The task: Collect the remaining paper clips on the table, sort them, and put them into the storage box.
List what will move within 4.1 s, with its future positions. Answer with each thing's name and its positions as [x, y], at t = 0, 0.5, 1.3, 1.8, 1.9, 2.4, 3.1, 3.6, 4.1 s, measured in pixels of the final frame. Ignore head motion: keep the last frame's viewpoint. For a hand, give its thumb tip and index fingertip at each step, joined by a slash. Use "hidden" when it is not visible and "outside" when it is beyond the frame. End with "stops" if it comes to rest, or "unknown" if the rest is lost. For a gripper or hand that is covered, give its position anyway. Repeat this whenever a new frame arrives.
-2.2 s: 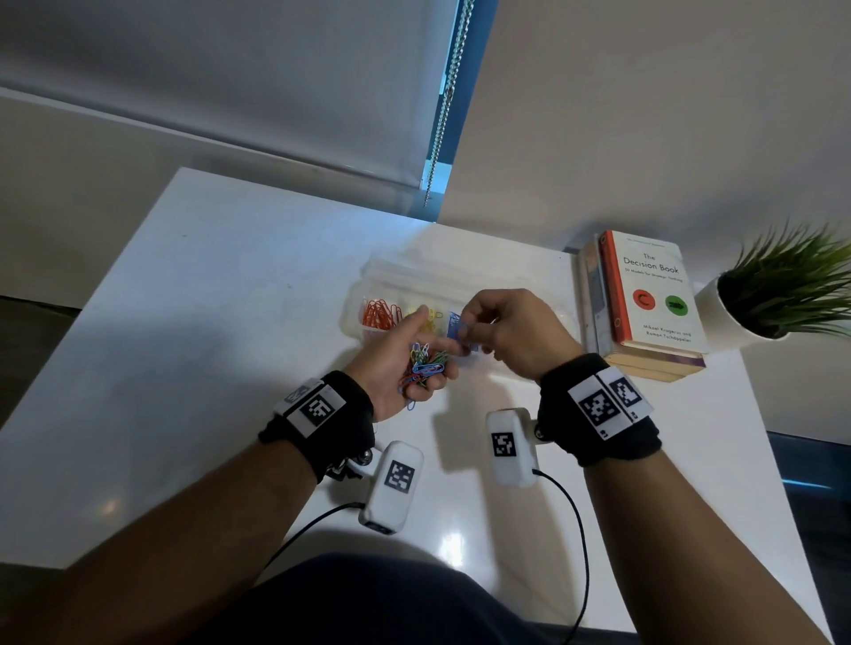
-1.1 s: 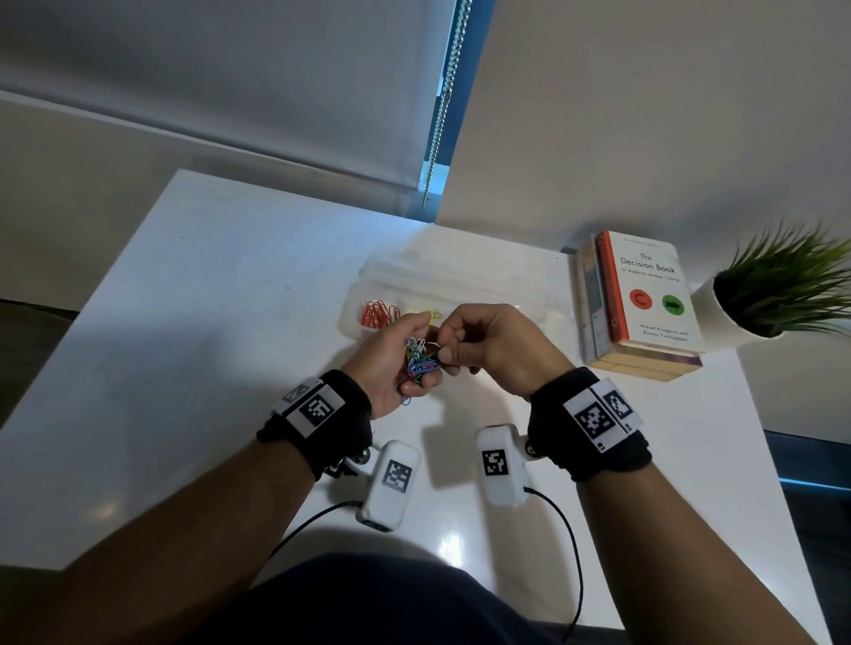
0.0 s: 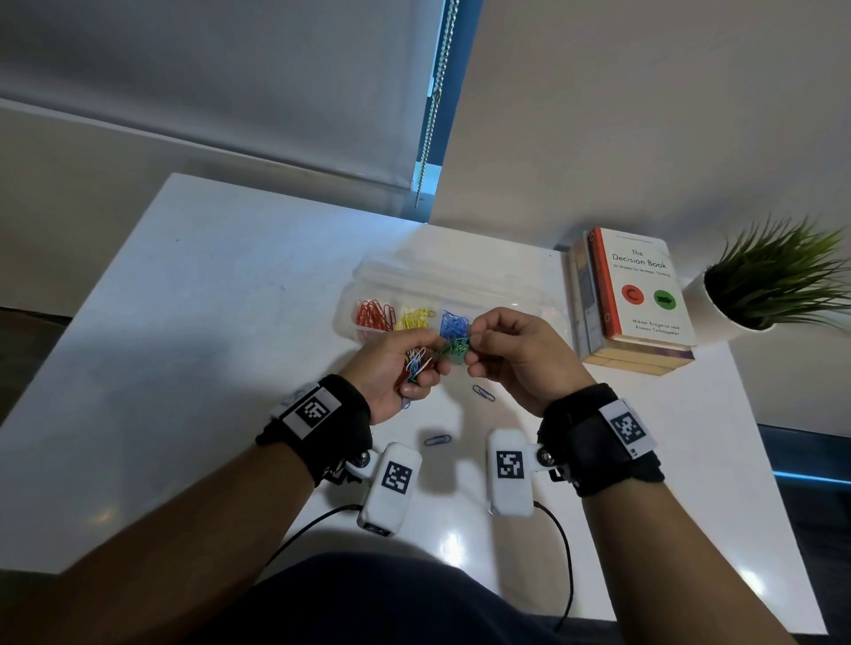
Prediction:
bunch of mixed-colour paper clips: [416, 364] [442, 371] [440, 371] [427, 364] [426, 365] [447, 353] [445, 359] stops
small cluster of green paper clips: [457, 348] [498, 345] [535, 339] hidden hidden hidden hidden hidden hidden
left hand: [437, 335]/[442, 347] [470, 347]/[475, 357] [460, 348]/[470, 356] [446, 338]/[456, 347] [444, 338]/[454, 347] [462, 328]/[473, 337] [461, 335]/[473, 344] stops
right hand: [472, 342]/[473, 337] [512, 344]/[518, 340] [553, 331]/[545, 332] [507, 319]/[505, 325] [504, 318]/[502, 325] [554, 301]/[556, 308] [546, 315]/[548, 332] [546, 323]/[538, 335] [551, 308]/[548, 318]

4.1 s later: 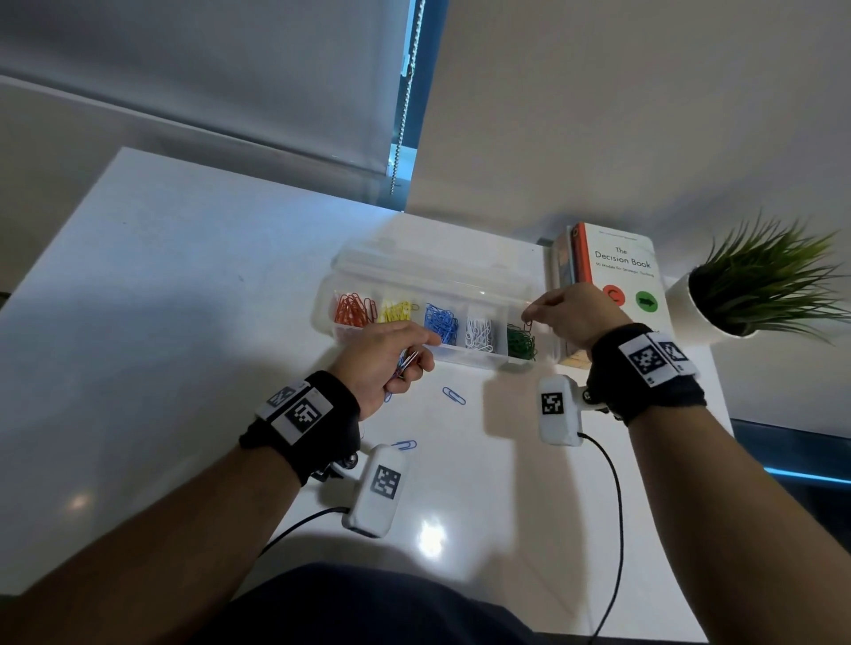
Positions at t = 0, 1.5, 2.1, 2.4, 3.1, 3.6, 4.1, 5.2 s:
bunch of mixed-colour paper clips: [406, 360] [401, 361] [459, 346] [460, 343] [462, 348] stops
left hand: [423, 335]/[435, 343] [415, 336]/[432, 344] [483, 319]/[500, 321] [480, 317]/[498, 321] [479, 323]/[501, 326] [494, 323]/[503, 327] [483, 325]/[501, 331] [483, 326]/[501, 332]
right hand: [527, 308]/[524, 319] [546, 316]/[536, 311] [572, 305]/[564, 299] [549, 328]/[519, 317] [552, 342]/[518, 332] [549, 336]/[524, 333] [530, 318]/[520, 281] [541, 312]/[529, 288]

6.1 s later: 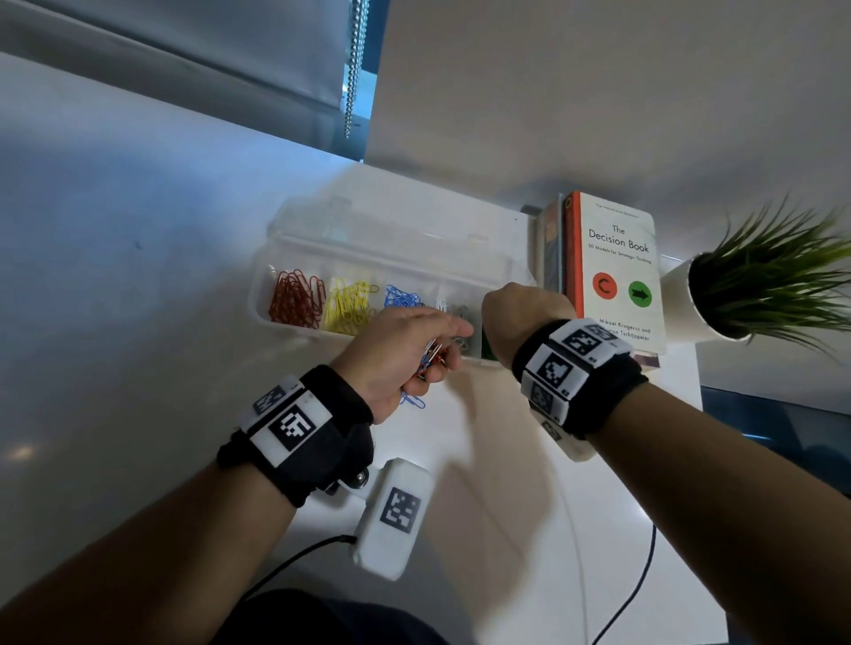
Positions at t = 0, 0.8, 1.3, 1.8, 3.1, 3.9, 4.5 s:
tangled green and blue paper clips: hidden [514, 309] [520, 315] hidden [516, 314] [519, 321] [513, 329]
left hand: [453, 326]/[469, 335] [452, 325]/[472, 334] [454, 328]/[472, 335] [454, 328]/[466, 337] [460, 320]/[478, 328] [506, 334]/[505, 341] [503, 339]/[498, 348]
right hand: [512, 321]/[508, 334] [519, 322]/[521, 328] [530, 322]/[532, 336] [517, 312]/[517, 330] [520, 325]/[542, 332] [524, 321]/[539, 336] [520, 305]/[519, 329]

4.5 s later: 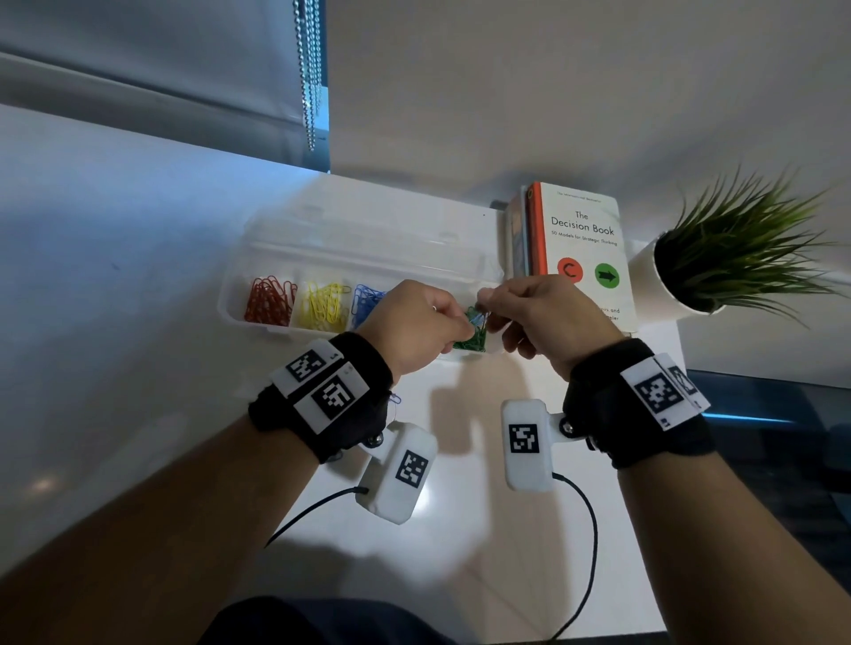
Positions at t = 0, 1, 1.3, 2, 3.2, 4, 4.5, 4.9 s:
bunch of mixed-colour paper clips: hidden hidden [228, 340] [218, 390] [216, 370] [233, 359] [233, 360] [241, 355]
left hand: [467, 328]/[463, 337] [381, 304]/[382, 314] [244, 277]/[274, 309] [232, 321]/[270, 365] [223, 295]/[266, 338] [233, 291]/[278, 325] [237, 293]/[278, 326] [241, 284]/[285, 316]
right hand: [480, 293]/[483, 317] [413, 297]/[408, 302] [382, 291]/[365, 302] [387, 386]/[384, 385] [360, 326]/[354, 313] [316, 473]/[310, 474] [316, 476]/[311, 473] [392, 309]/[378, 310]

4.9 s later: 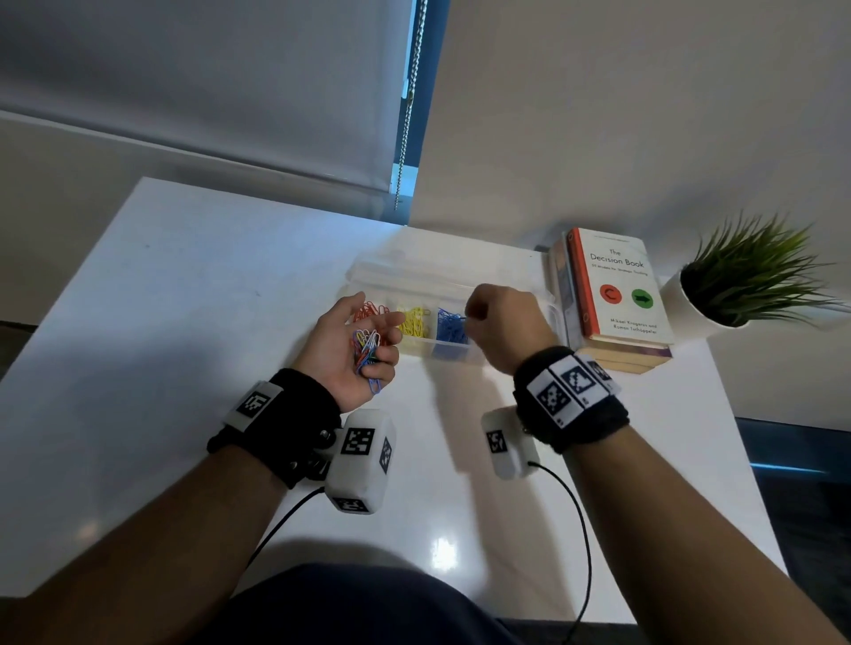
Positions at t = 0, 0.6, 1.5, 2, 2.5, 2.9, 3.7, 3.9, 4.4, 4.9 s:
bunch of mixed-colour paper clips: [367, 350] [382, 329] [389, 323] [380, 324] [379, 322] [380, 321] [379, 317] [382, 320] [389, 325] [393, 331]
blue paper clip: hidden hidden [395, 325] [467, 288] hidden hidden hidden hidden hidden hidden
left hand: [369, 297]/[402, 320] [383, 291]/[393, 282] [383, 295]/[399, 279] [369, 298]/[390, 282] [363, 292]/[389, 279] [370, 293]/[396, 279] [373, 287]/[402, 272] [374, 291]/[403, 275] [395, 301]/[415, 282] [399, 304]/[419, 286]
right hand: [475, 320]/[464, 321] [391, 355]/[421, 360] [403, 340]/[412, 344] [484, 297]/[485, 306] [419, 321]/[428, 316] [414, 348]/[423, 348] [388, 333]/[399, 319] [413, 334]/[402, 320] [418, 342]/[413, 331] [424, 349]/[432, 355]

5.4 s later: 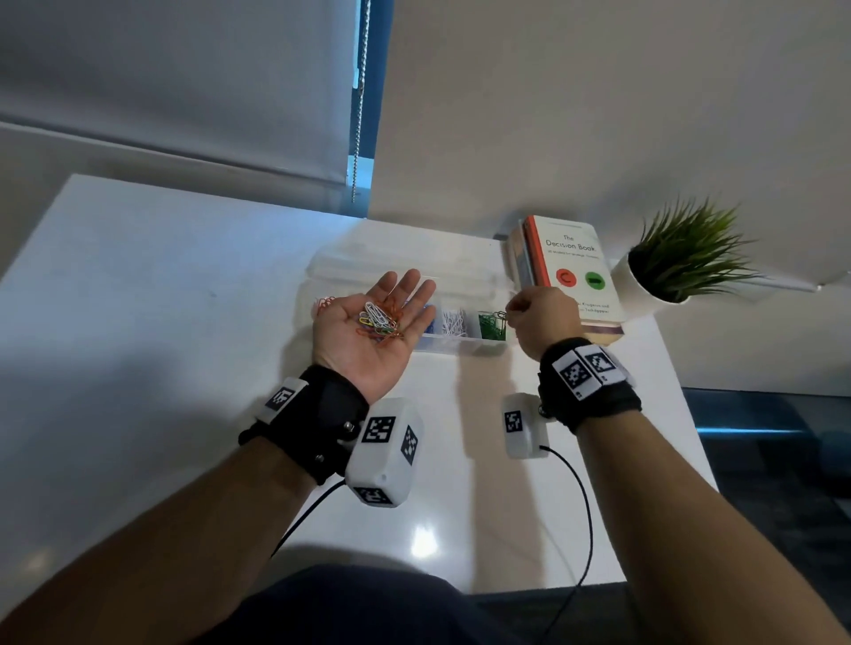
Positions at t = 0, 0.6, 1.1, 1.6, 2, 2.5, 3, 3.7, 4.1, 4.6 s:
bunch of mixed-colour paper clips: [379, 319] [395, 315] [400, 315] [396, 316] [403, 316] [404, 329] [425, 333] [406, 325] [396, 321] [271, 311]
linked pair of paper clips: hidden hidden hidden hidden hidden [489, 284] [461, 303] [462, 317] hidden hidden
left hand: [381, 299]/[402, 277] [400, 292]/[414, 272] [404, 292]/[419, 272] [397, 294]/[417, 275] [402, 289]/[424, 277] [421, 297]/[433, 300] [451, 308]/[453, 317] [456, 323]/[452, 329] [403, 291]/[426, 299] [259, 276]/[293, 267]
right hand: [517, 312]/[504, 313] [415, 335]/[410, 335] [424, 333]/[433, 325] [425, 322]/[420, 323] [444, 310]/[432, 309] [504, 284]/[499, 278] [470, 302]/[462, 295] [471, 313]/[465, 313] [514, 307]/[503, 313] [454, 293]/[452, 293]

